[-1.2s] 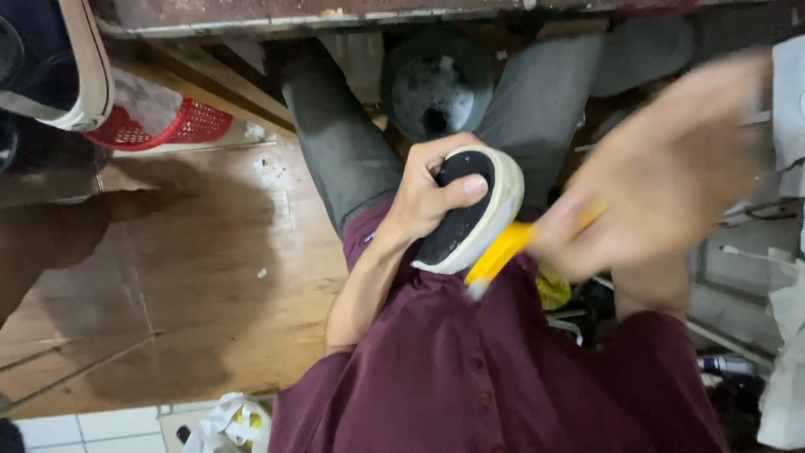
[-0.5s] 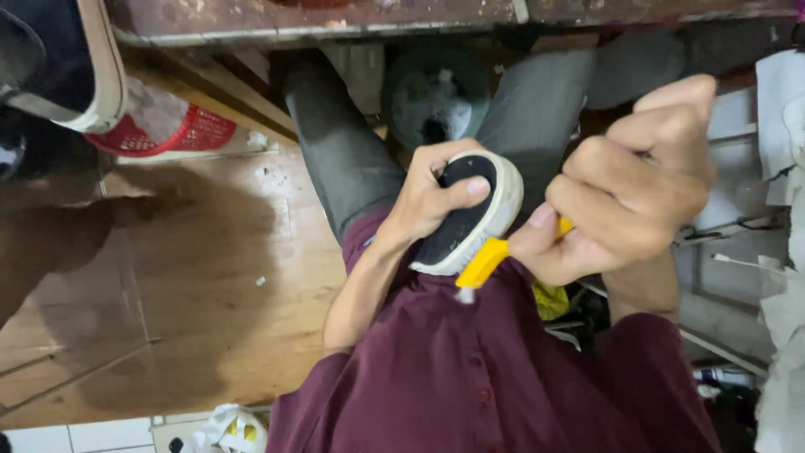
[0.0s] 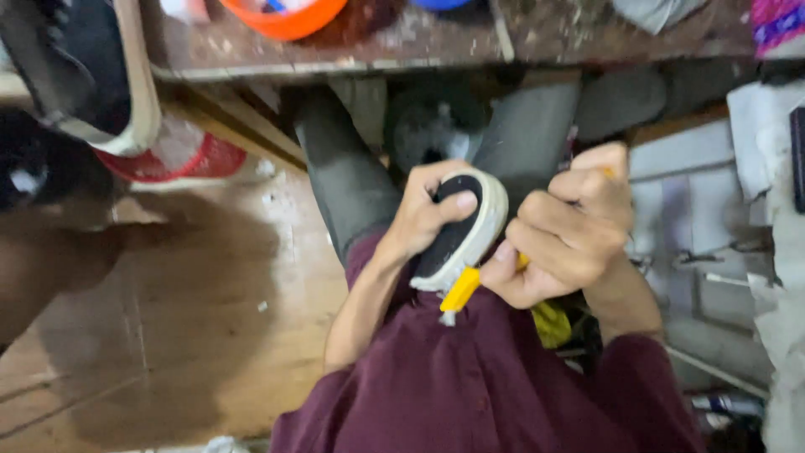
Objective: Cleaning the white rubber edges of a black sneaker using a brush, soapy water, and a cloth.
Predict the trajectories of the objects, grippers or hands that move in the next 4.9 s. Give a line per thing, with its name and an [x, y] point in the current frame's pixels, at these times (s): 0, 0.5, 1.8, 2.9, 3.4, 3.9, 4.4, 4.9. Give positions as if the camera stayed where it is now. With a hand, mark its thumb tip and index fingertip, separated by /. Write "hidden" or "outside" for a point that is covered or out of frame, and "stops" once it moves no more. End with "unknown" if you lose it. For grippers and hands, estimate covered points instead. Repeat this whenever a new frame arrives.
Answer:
black sneaker with white sole: [460, 232] [454, 235] [471, 236] [393, 222] [395, 218] [442, 209] [462, 245] [463, 211]
yellow-handled brush: [493, 269] [512, 261] [521, 238] hidden outside stops
grey cloth: [654, 13] [654, 13] [654, 13] [654, 13] outside outside [491, 166] [460, 205]
left hand: [473, 195]/[476, 191] [468, 191]/[461, 197] [459, 190]/[477, 191] [348, 156]/[406, 179] [340, 153]/[399, 162] [412, 122]/[457, 161] [460, 136]/[460, 146] [445, 138]/[445, 107]
right hand: [545, 224]/[577, 222] [568, 208]/[586, 222] [572, 154]/[600, 181] unknown

